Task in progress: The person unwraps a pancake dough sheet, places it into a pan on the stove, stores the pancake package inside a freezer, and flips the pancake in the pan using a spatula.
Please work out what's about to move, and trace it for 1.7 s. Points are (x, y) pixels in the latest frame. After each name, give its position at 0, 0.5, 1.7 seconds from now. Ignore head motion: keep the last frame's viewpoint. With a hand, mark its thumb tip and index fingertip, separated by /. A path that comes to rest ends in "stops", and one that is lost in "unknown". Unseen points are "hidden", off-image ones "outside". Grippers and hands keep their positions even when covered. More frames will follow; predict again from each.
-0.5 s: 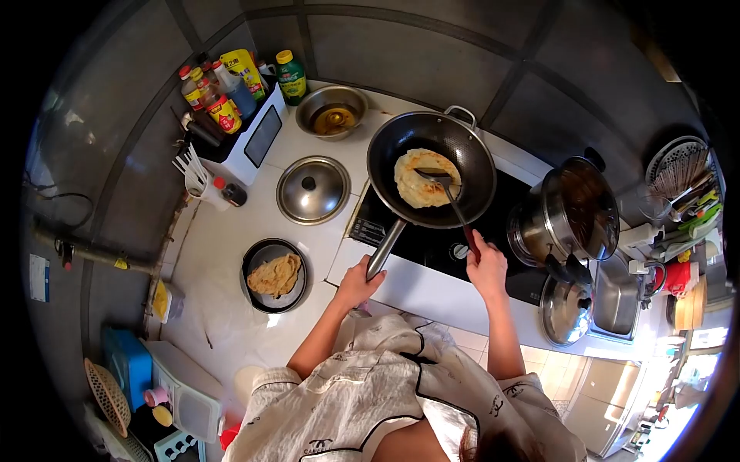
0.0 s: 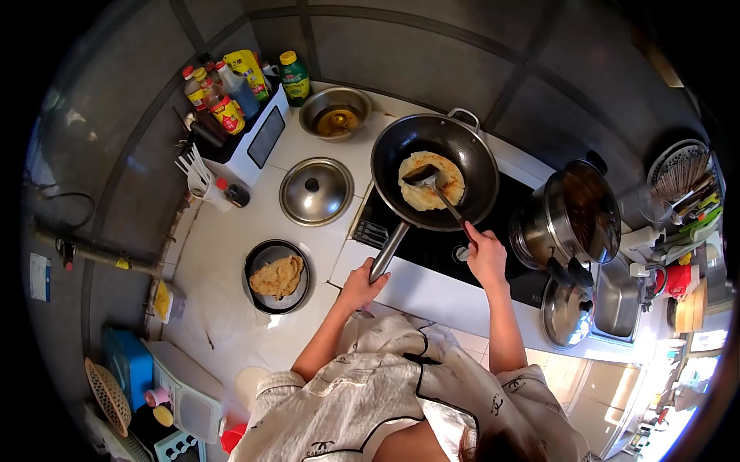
metal spatula with dark red handle: (450, 207) (479, 213) (486, 228)
right hand: (476, 247)/(469, 224) (497, 261)/(502, 238) (488, 271)/(497, 261)

